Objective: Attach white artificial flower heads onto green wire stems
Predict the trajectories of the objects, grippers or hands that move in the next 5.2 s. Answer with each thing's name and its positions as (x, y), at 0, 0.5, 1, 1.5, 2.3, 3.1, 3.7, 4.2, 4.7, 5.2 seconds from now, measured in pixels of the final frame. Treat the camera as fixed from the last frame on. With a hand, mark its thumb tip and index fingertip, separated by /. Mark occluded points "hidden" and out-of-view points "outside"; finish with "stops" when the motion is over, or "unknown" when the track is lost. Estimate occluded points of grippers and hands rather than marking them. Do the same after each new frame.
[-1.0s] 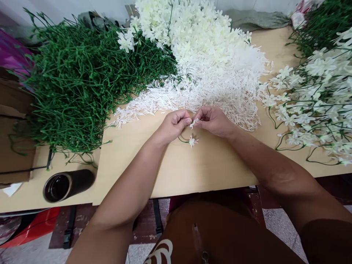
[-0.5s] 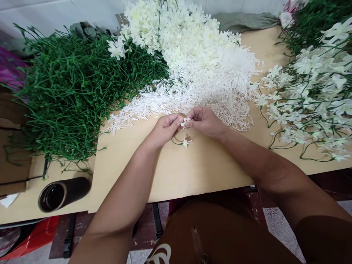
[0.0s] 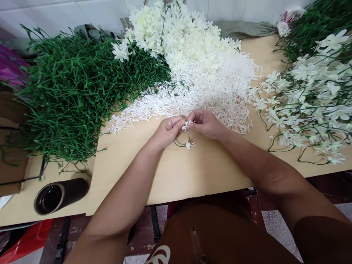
green stem with white flowers: (183, 142) (185, 142) (193, 132) outside hidden hidden hidden hidden hidden hidden
small white plastic stamen: hidden hidden hidden hidden hidden hidden hidden (201, 59) (198, 70) (172, 105)
left hand: (191, 120)/(180, 131) (192, 120)/(180, 132) (189, 116)/(187, 126) (193, 119)/(190, 126) (190, 120)/(189, 129) (190, 121)/(189, 129) (190, 121)/(189, 129) (189, 121)/(189, 129) (189, 117)/(187, 120) (174, 104)/(176, 112)
right hand: (182, 133)/(189, 124) (181, 135)/(188, 126) (195, 119)/(207, 115) (338, 31)/(333, 20) (187, 64)/(185, 67) (197, 60)/(194, 61) (192, 71)/(193, 68) (200, 57)/(202, 57) (196, 74)/(198, 65) (173, 106)/(175, 102)

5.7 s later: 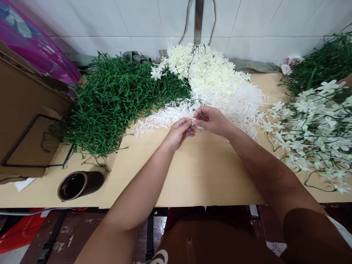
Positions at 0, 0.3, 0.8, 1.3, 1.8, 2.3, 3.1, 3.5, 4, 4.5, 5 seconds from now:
small white plastic stamen: (193, 120) (193, 121) (191, 121) (187, 122) (185, 128) (191, 126) (191, 125) (168, 155) (200, 102) hidden hidden
left hand: (197, 120)/(192, 124) (196, 119)/(190, 123) (193, 118)/(187, 123) (193, 119)/(184, 125) (191, 118)/(185, 124) (196, 125)/(193, 128) (194, 127)/(190, 133) unknown
right hand: (190, 125)/(196, 121) (193, 122)/(197, 122) (191, 122)/(196, 123) (190, 125)/(193, 127) (189, 128)/(191, 131) (192, 127)/(200, 130) (192, 125)/(203, 129) (171, 161)/(186, 168) (198, 103)/(204, 104) (189, 91)/(187, 90) (199, 101)/(196, 103)

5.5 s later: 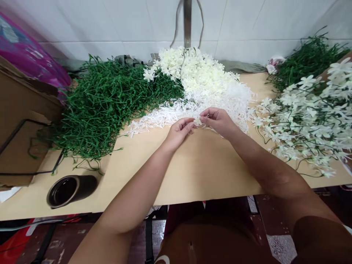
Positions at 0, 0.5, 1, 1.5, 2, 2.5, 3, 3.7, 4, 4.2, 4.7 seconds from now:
white flower head: (198, 122) (198, 127) (197, 128) (196, 126) (195, 126) (196, 127) (196, 129) (196, 129) (197, 130) (196, 130) (193, 133)
left hand: (198, 124)/(194, 122) (200, 127)/(192, 128) (194, 128)/(192, 129) (197, 126)/(192, 128) (195, 125)/(190, 127) (198, 125)/(191, 128) (199, 126)/(192, 129) (200, 128)/(192, 128) (201, 130)/(193, 130) (199, 130)/(192, 131) (152, 100)/(156, 100)
right hand: (197, 119)/(201, 118) (199, 127)/(204, 124) (201, 127)/(200, 129) (200, 127)/(201, 130) (199, 128)/(200, 130) (198, 129)/(198, 130) (198, 128)/(199, 129) (195, 129)/(200, 128) (193, 134)/(196, 129) (193, 133)/(197, 130) (191, 134)/(195, 133)

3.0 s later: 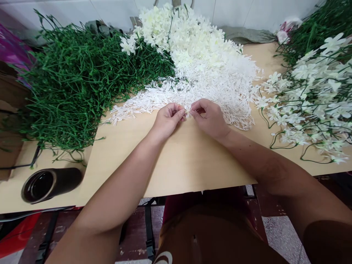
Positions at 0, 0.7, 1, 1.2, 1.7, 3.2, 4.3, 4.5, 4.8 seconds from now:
white flower head: (188, 113) (187, 113) (188, 114) (188, 114) (185, 118) (185, 118) (198, 103) stops
green wire stem: hidden hidden hidden hidden hidden outside (182, 120) stops
left hand: (191, 109)/(183, 112) (193, 111)/(184, 111) (193, 113)/(184, 114) (191, 113)/(184, 115) (135, 78)/(140, 79) outside (199, 102)/(191, 112) (201, 105)/(193, 113) (203, 105)/(194, 115)
right hand: (190, 111)/(192, 113) (186, 113)/(193, 112) (183, 118)/(188, 112) (183, 117)/(189, 114) (183, 119)/(187, 118) (182, 119)/(186, 119) (198, 101)/(200, 104) (198, 102)/(201, 105) (196, 104)/(201, 107)

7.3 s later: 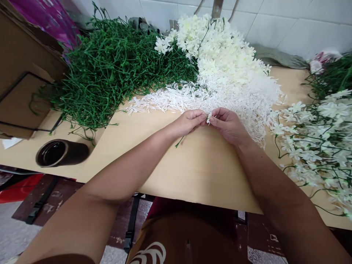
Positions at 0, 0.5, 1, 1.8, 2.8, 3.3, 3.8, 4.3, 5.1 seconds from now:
white flower head: (209, 118) (210, 119) (207, 118) (240, 113) (216, 146) (206, 158) stops
green wire stem: (188, 132) (189, 133) (191, 135) (221, 114) (204, 133) (198, 140) stops
left hand: (214, 114)/(201, 125) (215, 115)/(200, 125) (213, 117)/(203, 126) (211, 117)/(211, 117) unknown
right hand: (208, 122)/(211, 117) (208, 125)/(213, 119) (205, 125)/(213, 120) (234, 110)/(242, 111) (218, 93)/(213, 86) (227, 88)/(229, 85) (229, 91)/(235, 88) (224, 91)/(232, 88) (224, 83)/(219, 86)

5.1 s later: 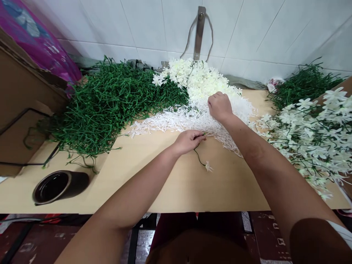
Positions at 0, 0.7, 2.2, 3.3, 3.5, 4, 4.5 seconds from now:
white flower head: (208, 167) (179, 159) (181, 161) (183, 161) (183, 161) (189, 160) (185, 160)
green wire stem: (197, 152) (188, 144) (188, 145) (189, 145) (190, 144) (194, 142) (192, 138)
white flower head: hidden (206, 125) (200, 129) (201, 132) (201, 131) (207, 128) (208, 128)
left hand: (204, 137)/(205, 141) (205, 124)/(202, 132) (203, 127)/(197, 132) (204, 129)/(199, 131) (205, 128)/(199, 131) (206, 131)/(203, 136) (205, 133)/(201, 140)
right hand: (210, 104)/(206, 106) (209, 124)/(209, 126) (202, 129)/(205, 130) (202, 131)/(205, 132) (201, 130)/(205, 131) (207, 127)/(208, 127) (207, 128)/(208, 129)

